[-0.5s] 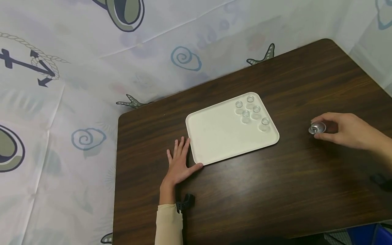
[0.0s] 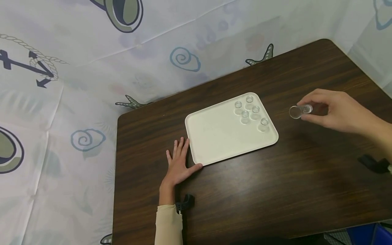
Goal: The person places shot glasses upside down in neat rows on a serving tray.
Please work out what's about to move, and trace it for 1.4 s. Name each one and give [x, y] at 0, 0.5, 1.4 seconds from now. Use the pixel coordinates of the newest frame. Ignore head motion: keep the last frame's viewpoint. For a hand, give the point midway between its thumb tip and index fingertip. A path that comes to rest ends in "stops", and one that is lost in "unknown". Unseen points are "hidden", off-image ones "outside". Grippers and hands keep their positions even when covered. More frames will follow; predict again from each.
clear shot glass: [301, 110] [266, 120] [252, 131]
right hand: [295, 114] [263, 120] [249, 127]

